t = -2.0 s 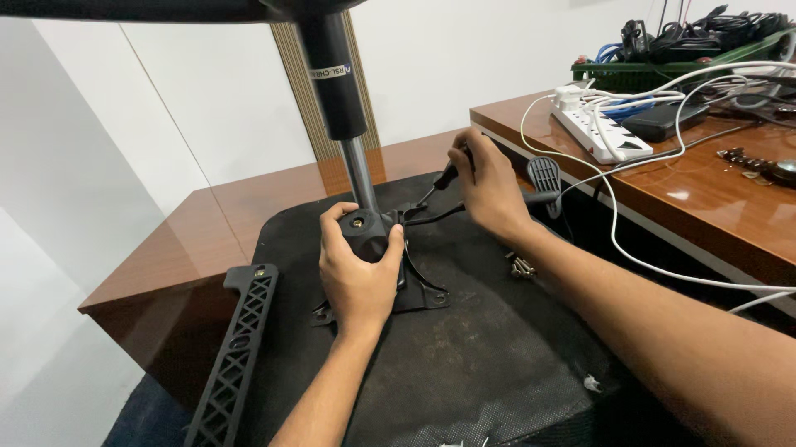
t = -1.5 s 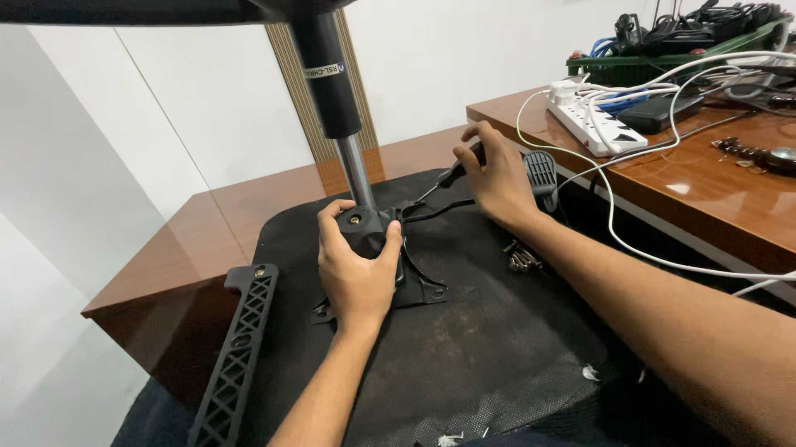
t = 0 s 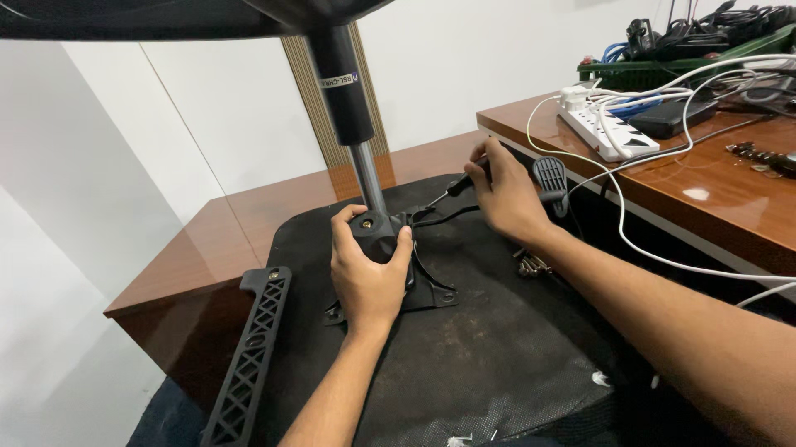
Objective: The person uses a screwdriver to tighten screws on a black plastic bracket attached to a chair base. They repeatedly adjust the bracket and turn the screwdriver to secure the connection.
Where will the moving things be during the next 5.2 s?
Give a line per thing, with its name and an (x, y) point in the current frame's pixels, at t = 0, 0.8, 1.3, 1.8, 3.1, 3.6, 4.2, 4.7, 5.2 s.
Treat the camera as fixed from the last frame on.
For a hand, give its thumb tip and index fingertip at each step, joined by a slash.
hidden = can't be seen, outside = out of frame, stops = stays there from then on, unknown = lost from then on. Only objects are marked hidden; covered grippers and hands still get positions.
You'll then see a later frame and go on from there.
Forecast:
black-handled screwdriver: (461, 185) (460, 182) (459, 181) (451, 180) (449, 178) stops
right hand: (470, 166)/(481, 163) (476, 166)/(491, 154) (472, 145)/(488, 152) (446, 149)/(459, 114) (479, 178)/(459, 146) (445, 150)/(453, 151) (446, 169)/(450, 145) (443, 164)/(448, 140) (445, 147)/(453, 134)

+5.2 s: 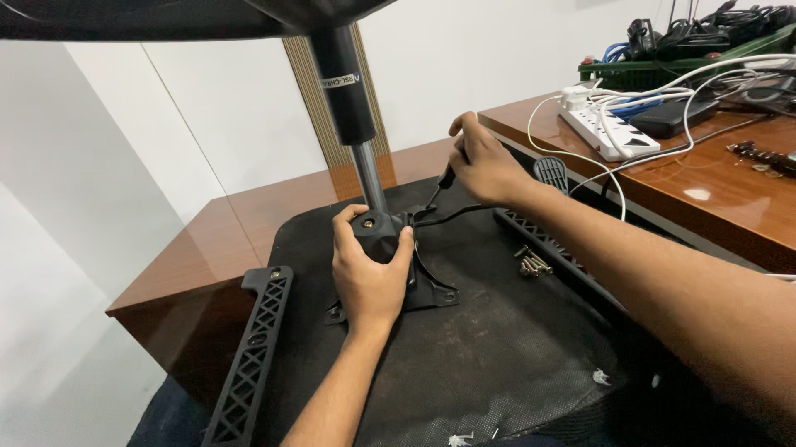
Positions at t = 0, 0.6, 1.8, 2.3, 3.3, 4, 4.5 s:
right hand: (448, 147)/(455, 133) (453, 145)/(472, 154) (449, 144)/(457, 146) (444, 161)/(446, 137) (454, 148)/(447, 118) (439, 161)/(448, 152) (432, 152)/(436, 137)

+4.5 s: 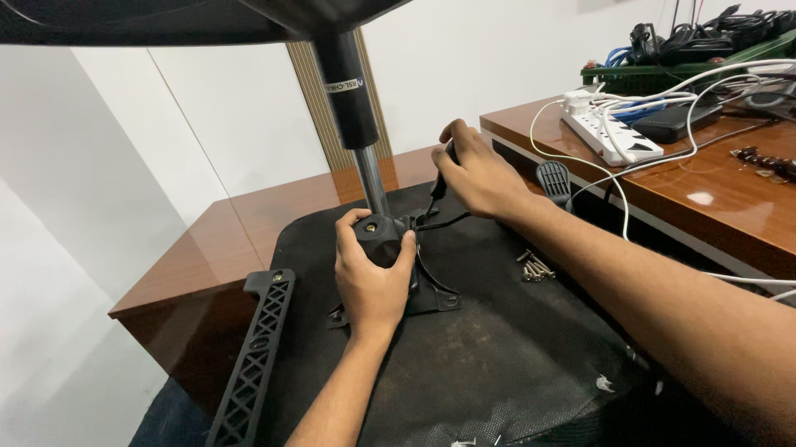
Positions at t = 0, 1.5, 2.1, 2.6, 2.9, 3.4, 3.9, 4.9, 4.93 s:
right hand: (434, 156)/(438, 141) (440, 141)/(451, 143) (444, 154)/(449, 145) (444, 151)/(459, 152) (445, 150)/(458, 146) (451, 154)/(449, 133) (459, 160)/(467, 148) (461, 158)/(456, 141) (461, 159)/(456, 143)

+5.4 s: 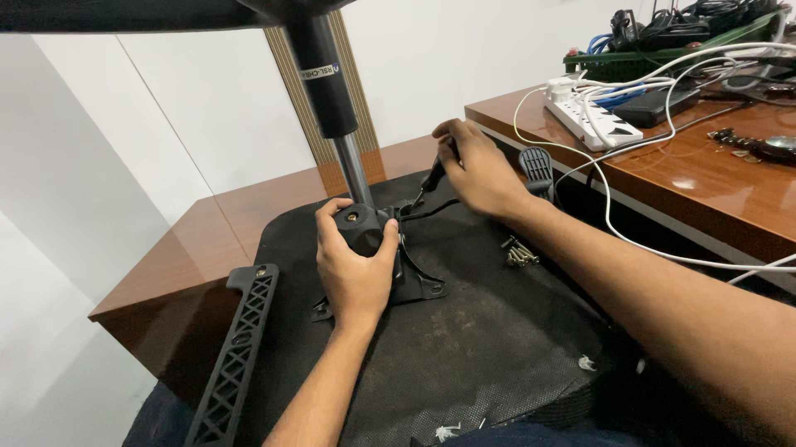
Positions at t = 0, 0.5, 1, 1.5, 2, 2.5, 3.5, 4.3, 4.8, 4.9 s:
black-handled screwdriver: (434, 176) (439, 178) (439, 176) (437, 177) (435, 176) (443, 180) (445, 184) (444, 189) (451, 194) (452, 194)
right hand: (443, 146)/(442, 136) (451, 153)/(456, 142) (449, 155)/(457, 139) (444, 137)/(450, 140) (438, 151)/(450, 148) (454, 144)/(454, 137) (457, 163)/(464, 141) (460, 177)/(460, 147) (471, 173)/(471, 173) (471, 170)/(472, 169)

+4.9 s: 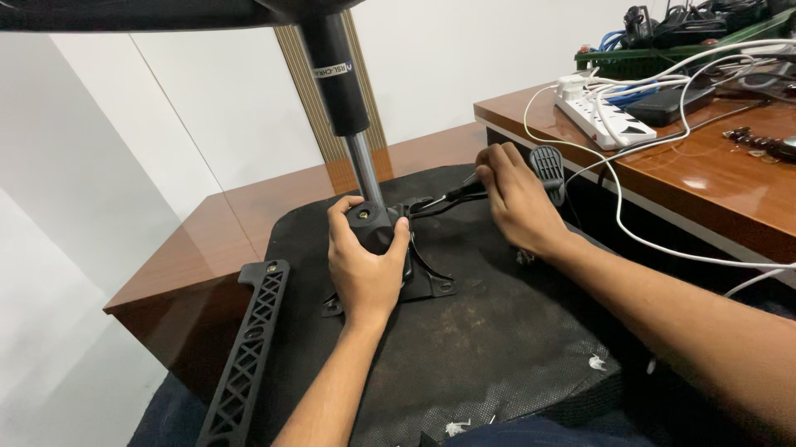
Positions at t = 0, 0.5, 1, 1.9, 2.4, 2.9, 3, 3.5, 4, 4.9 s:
right hand: (482, 167)/(482, 166) (470, 168)/(478, 148) (477, 169)/(478, 146) (479, 167)/(493, 154) (485, 162)/(492, 164) (488, 156)/(487, 141) (485, 151)/(487, 132) (487, 164)/(498, 146) (490, 158)/(493, 152) (494, 160)/(493, 147)

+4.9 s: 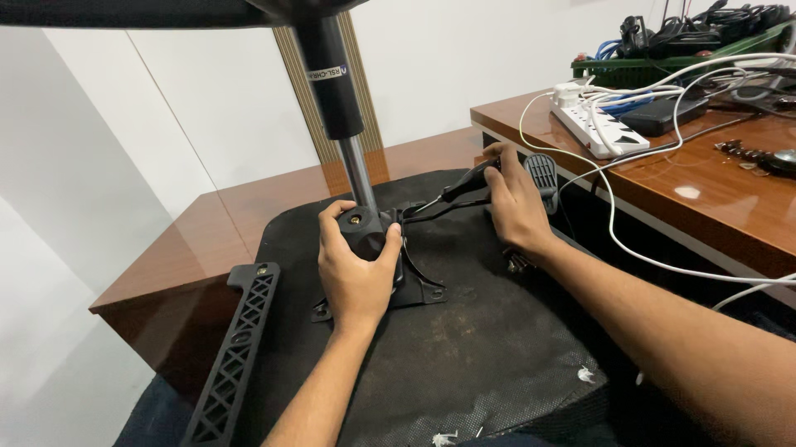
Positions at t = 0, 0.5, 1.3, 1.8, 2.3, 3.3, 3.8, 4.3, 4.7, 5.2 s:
left hand: (394, 228)/(352, 208) (393, 228)/(352, 207) (392, 226)/(350, 205) (370, 216)/(361, 214) stops

